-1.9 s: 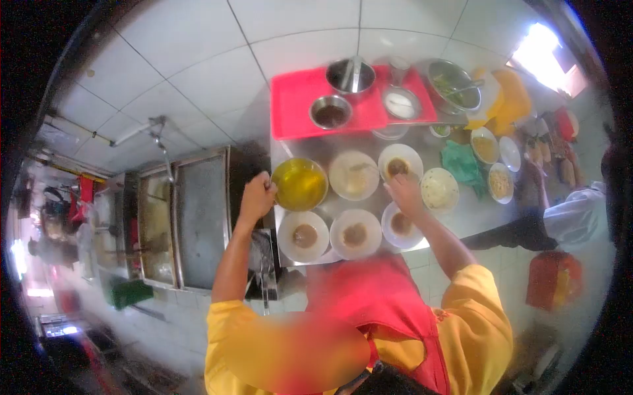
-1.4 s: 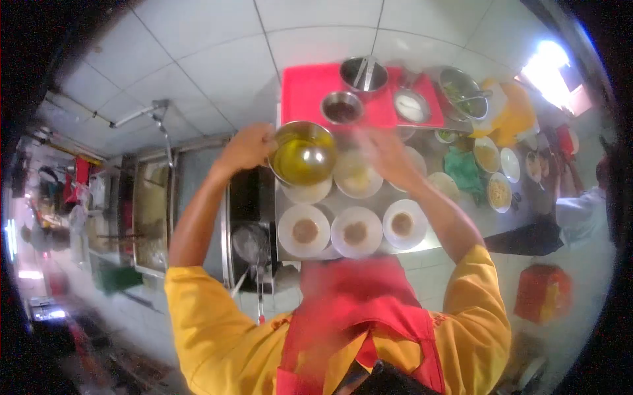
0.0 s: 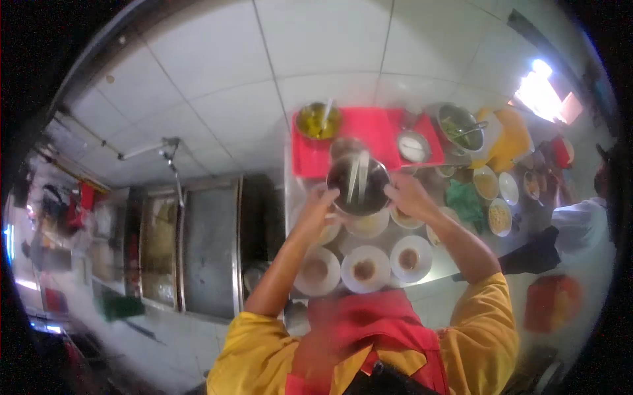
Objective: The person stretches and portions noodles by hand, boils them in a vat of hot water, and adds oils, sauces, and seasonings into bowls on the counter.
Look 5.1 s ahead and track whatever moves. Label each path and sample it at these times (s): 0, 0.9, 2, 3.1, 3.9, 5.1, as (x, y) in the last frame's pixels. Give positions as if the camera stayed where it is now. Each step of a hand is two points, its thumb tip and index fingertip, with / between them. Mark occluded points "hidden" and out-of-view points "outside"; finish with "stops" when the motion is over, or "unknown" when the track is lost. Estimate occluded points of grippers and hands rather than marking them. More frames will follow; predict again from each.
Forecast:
steel bowl of dark sauce: (358, 185) (319, 237) (318, 245) (339, 236) (381, 113) (367, 119)
metal dark-sauce spoon: (352, 180) (332, 249) (329, 242) (404, 215) (385, 106) (360, 118)
metal dark-sauce spoon: (363, 175) (335, 231) (337, 229) (356, 230) (389, 108) (368, 115)
metal seasoning shaker: (410, 118) (410, 118) (410, 118) (410, 118) (412, 107) (374, 194)
left hand: (333, 186)/(330, 183) (304, 248)/(296, 236) (299, 254)/(292, 241) (323, 246)/(315, 239) (384, 122)/(381, 120) (367, 184)/(376, 182)
right hand: (386, 183)/(390, 187) (341, 245)/(345, 245) (340, 242)/(343, 240) (403, 221)/(402, 216) (409, 104)/(413, 91) (393, 208)/(392, 177)

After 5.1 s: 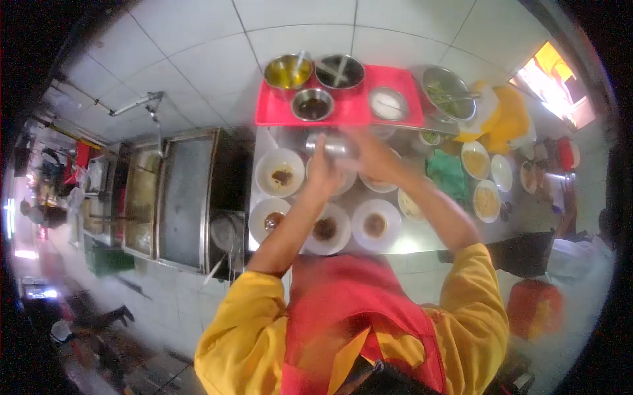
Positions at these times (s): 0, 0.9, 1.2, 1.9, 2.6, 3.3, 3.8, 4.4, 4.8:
metal seasoning shaker: (329, 145) (277, 165) (318, 129) (388, 72) stops
small white-seasoning spoon: (391, 105) (391, 105) (391, 105) (391, 105) (395, 107) (388, 106) (395, 107) (393, 105) (311, 164)
left hand: (323, 134)/(335, 134) (285, 176)/(273, 165) (309, 118)/(308, 114) (261, 207)/(274, 199) (268, 272)/(279, 270) (277, 300)/(280, 302) (270, 292)/(274, 294) stops
right hand: (344, 160)/(346, 127) (276, 181)/(269, 153) (329, 134)/(334, 122) (389, 67)/(402, 58) (400, 105)/(400, 104) (394, 109)/(395, 107) (401, 105)/(400, 106) (399, 102)/(402, 103) (320, 159)/(319, 156)

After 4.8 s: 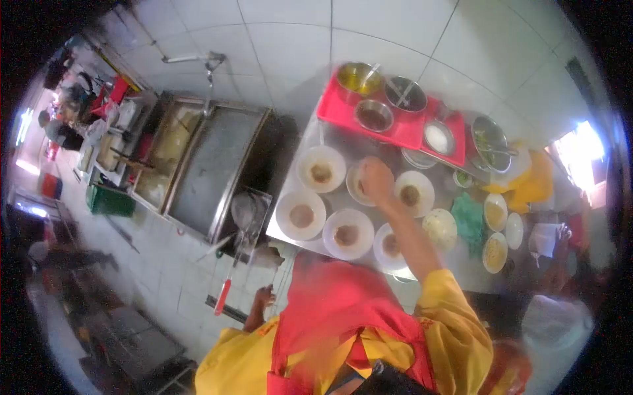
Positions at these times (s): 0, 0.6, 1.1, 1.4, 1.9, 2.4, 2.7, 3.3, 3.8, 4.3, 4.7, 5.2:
small white-seasoning spoon: (358, 170) (441, 141) (370, 170) (440, 140) (441, 139) (441, 139) (441, 139) (441, 139) (441, 139) (441, 139) hidden hidden
small metal brown-sauce spoon: hidden hidden hidden hidden (376, 118) (378, 120) (401, 183) (379, 120) (376, 120) hidden hidden hidden
left hand: (270, 284)/(272, 287) (272, 284)/(274, 287) (268, 280)/(271, 284) (269, 285)/(272, 289) (269, 283)/(273, 286) (273, 281)/(274, 282) (270, 282)/(272, 284) (273, 309)/(278, 310) (276, 284)/(281, 285) (323, 246)/(323, 251) (380, 288)/(374, 289) (461, 337)/(461, 335)
right hand: (368, 168)/(367, 164) (449, 142)/(450, 143) (374, 166)/(375, 164) (447, 142)/(451, 145) (381, 122)/(386, 119) (387, 120)/(389, 119) (397, 176)/(398, 178) (389, 117)/(388, 116) (383, 133)/(383, 135) (454, 260)/(455, 259) (417, 351)/(420, 351) (467, 337)/(472, 329)

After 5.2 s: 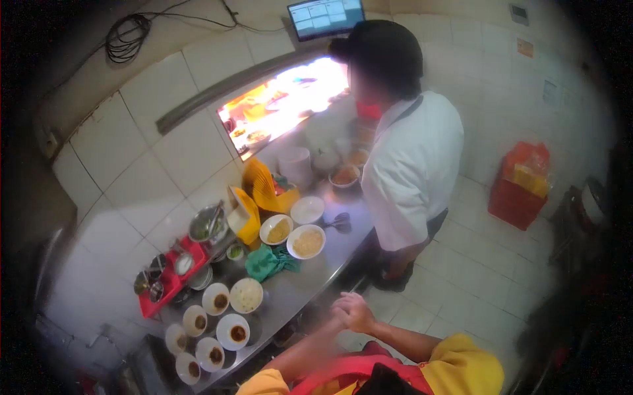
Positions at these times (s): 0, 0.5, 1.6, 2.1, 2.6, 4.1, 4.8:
left hand: (357, 307)/(361, 304) (366, 304)/(362, 288) (291, 348)/(299, 350) (295, 367)/(291, 368) (294, 367)/(291, 367) (294, 370)/(292, 371) (293, 371)/(292, 373)
right hand: (338, 308)/(335, 299) (354, 291)/(331, 304) (387, 339)/(396, 338) (399, 350)/(407, 355) (396, 343)/(405, 351) stops

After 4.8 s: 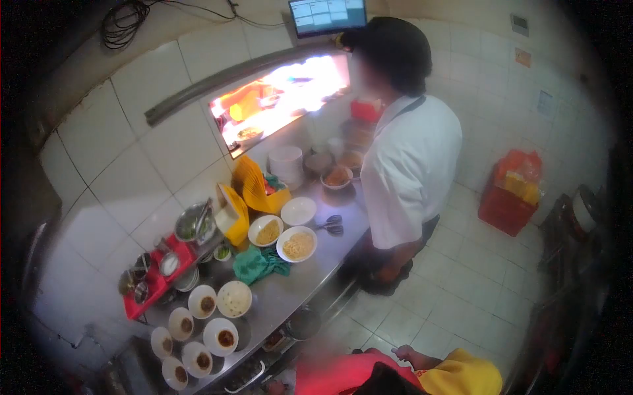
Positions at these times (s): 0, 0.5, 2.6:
left hand: (283, 376)/(282, 377) (283, 376)/(282, 378) outside
right hand: (390, 349)/(397, 355) (390, 347)/(398, 355) outside

